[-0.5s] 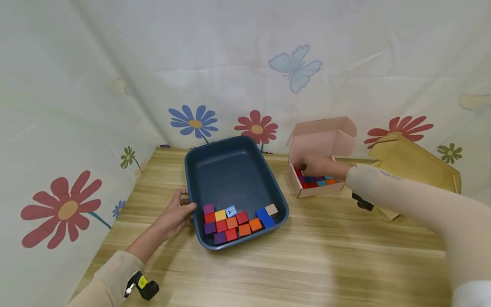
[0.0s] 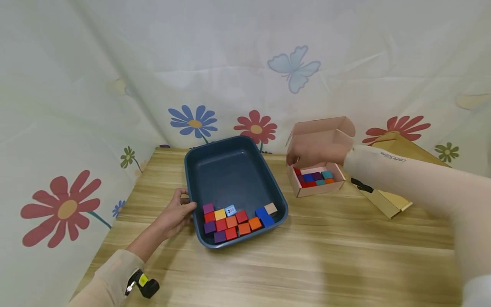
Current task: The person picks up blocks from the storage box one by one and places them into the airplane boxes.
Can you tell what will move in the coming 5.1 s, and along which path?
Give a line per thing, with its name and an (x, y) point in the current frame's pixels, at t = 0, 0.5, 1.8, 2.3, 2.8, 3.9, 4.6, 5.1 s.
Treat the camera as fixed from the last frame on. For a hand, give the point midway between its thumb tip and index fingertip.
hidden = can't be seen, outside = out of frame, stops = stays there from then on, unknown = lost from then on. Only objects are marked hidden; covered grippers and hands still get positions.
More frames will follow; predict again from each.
purple block: (208, 208) (208, 208) hidden hidden (217, 201) (273, 173) (301, 167) (305, 167)
right hand: (287, 169) (259, 183) (206, 210) (206, 210) (216, 204) (265, 178) (293, 173) (294, 169)

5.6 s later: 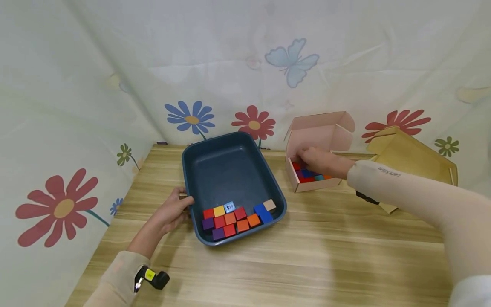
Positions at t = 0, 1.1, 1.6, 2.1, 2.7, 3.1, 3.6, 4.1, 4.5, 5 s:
light blue picture block: (229, 207) (229, 207) (229, 207) (229, 207) (229, 207) (229, 207) hidden hidden hidden (241, 185)
right hand: (294, 162) (295, 165) (295, 166) (275, 177) (233, 197) (220, 206) (221, 208) (222, 208) (222, 205) (236, 185)

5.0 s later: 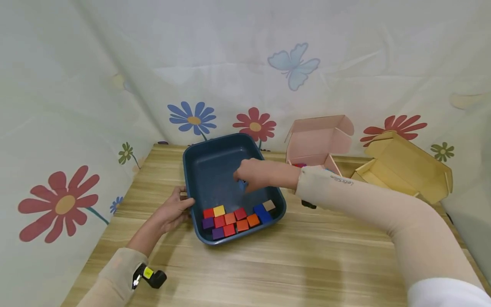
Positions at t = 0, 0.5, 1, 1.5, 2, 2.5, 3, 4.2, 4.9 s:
light blue picture block: (242, 185) (294, 175) (312, 162) (311, 164) (309, 165) (309, 166) (310, 165) hidden (311, 168)
right hand: (237, 186) (289, 176) (305, 164) (305, 165) (303, 165) (304, 165) (305, 166) (257, 188) (207, 215)

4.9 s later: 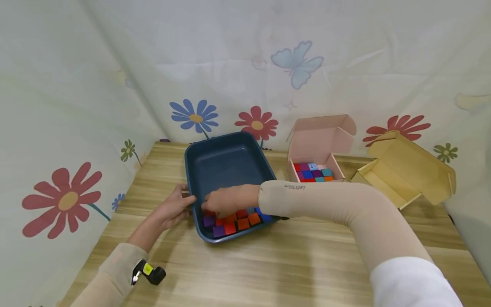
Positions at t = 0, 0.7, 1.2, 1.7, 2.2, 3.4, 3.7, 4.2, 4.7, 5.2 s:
yellow block: hidden hidden hidden hidden (244, 193) hidden hidden (319, 167) stops
right hand: (208, 213) (212, 213) (211, 212) (218, 211) (238, 194) (312, 166) (312, 169) (309, 163) (312, 164) (314, 163)

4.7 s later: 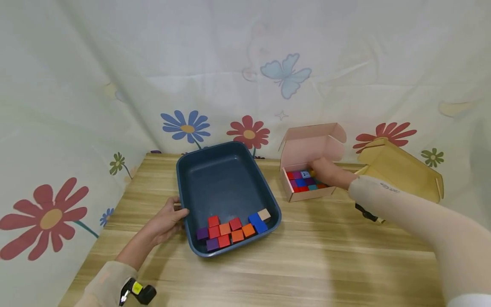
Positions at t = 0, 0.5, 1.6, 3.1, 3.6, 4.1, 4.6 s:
red block: (213, 221) (213, 221) (213, 221) hidden (217, 214) (232, 203) (269, 190)
right hand: (305, 171) (306, 170) (227, 202) (211, 219) (211, 214) (225, 204) (264, 191)

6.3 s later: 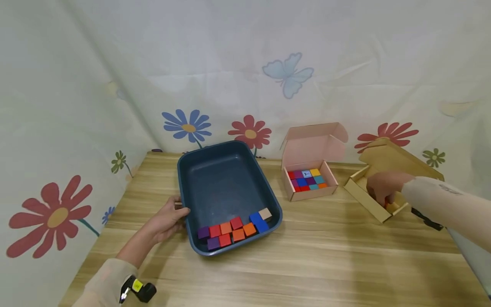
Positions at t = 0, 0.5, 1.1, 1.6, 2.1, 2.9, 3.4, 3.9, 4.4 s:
right hand: (371, 204) (376, 207) (376, 209) (372, 209) (339, 175) (251, 189) (227, 218) (227, 224) (232, 224)

